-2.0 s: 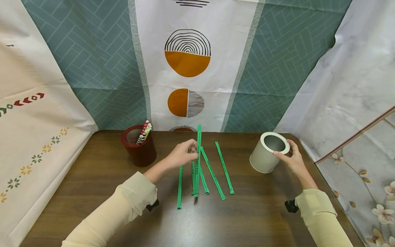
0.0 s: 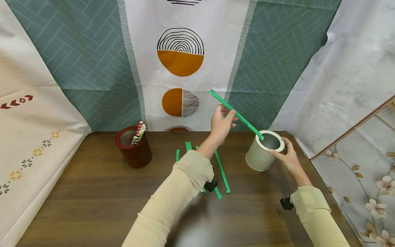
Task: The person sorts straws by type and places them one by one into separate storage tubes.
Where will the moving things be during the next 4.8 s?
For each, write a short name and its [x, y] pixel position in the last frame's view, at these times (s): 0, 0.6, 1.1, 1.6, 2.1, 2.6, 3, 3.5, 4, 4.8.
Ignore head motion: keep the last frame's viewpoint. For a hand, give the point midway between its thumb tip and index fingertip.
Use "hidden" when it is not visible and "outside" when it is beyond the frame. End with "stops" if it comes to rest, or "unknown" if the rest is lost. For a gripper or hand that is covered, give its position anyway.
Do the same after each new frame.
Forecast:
green wrapped straw: [237, 115] [254, 130] [261, 139] [258, 136] stops
green wrapped straw: [178, 156] [178, 156] [178, 156] [178, 156] [178, 156] [178, 156] [178, 156] [178, 156] [174, 179] [177, 172]
left hand: [231, 109] [246, 123] [253, 132] [242, 133] [217, 136] [191, 147] [180, 155] [177, 162] [176, 162] [178, 152]

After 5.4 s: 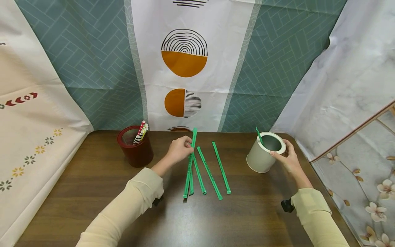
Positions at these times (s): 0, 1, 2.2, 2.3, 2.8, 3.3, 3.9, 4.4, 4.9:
green wrapped straw: [190, 163] [218, 134] [238, 127] [239, 128] [251, 133] [259, 140] [263, 142] [261, 139] [261, 139]
left hand: [190, 146] [209, 119] [227, 120] [228, 121] [239, 126] [250, 131] [255, 136] [243, 136] [210, 135]

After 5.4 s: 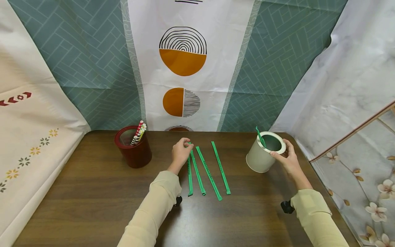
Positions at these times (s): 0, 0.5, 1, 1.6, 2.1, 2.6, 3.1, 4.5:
green wrapped straw: [189, 169] [189, 169] [189, 169] [191, 169] [189, 166] [197, 161] [210, 152] [242, 129]
left hand: [190, 142] [188, 155] [187, 158] [187, 159] [186, 155] [193, 150] [207, 143] [239, 124]

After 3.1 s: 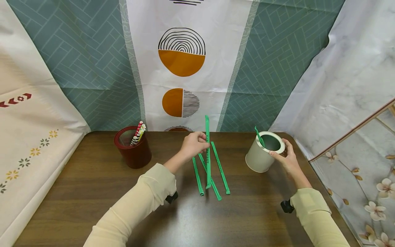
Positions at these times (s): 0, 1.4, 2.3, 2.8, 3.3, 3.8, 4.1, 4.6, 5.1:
green wrapped straw: [208, 152] [241, 129] [245, 128] [249, 131] [255, 138] [262, 142] [260, 138] stops
left hand: [206, 143] [237, 124] [241, 123] [243, 128] [248, 135] [257, 139] [254, 140] [237, 140] [207, 141]

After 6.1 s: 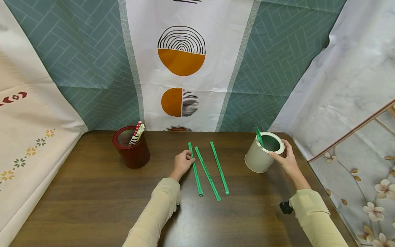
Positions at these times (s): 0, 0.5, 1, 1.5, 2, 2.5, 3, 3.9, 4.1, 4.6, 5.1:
green wrapped straw: [195, 169] [195, 169] [192, 169] [192, 170] [196, 163] [203, 155] [214, 151] [236, 132] [240, 129] [242, 127] [248, 132]
left hand: [192, 156] [194, 159] [191, 159] [190, 159] [193, 151] [199, 144] [209, 141] [230, 124] [233, 122] [237, 123] [241, 127]

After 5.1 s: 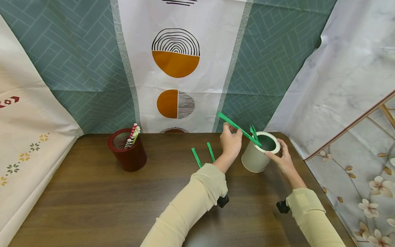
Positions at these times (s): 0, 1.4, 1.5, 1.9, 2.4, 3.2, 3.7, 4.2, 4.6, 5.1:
green wrapped straw: [243, 132] [255, 138] stops
green wrapped straw: [197, 160] [197, 160] [197, 160] [197, 160] [197, 160] [197, 160] [201, 176] [200, 175] [199, 174] [201, 159]
left hand: [237, 128] [242, 136] [238, 136] [219, 141] [202, 149] [202, 162] [199, 163] [197, 163] [197, 161] [199, 149]

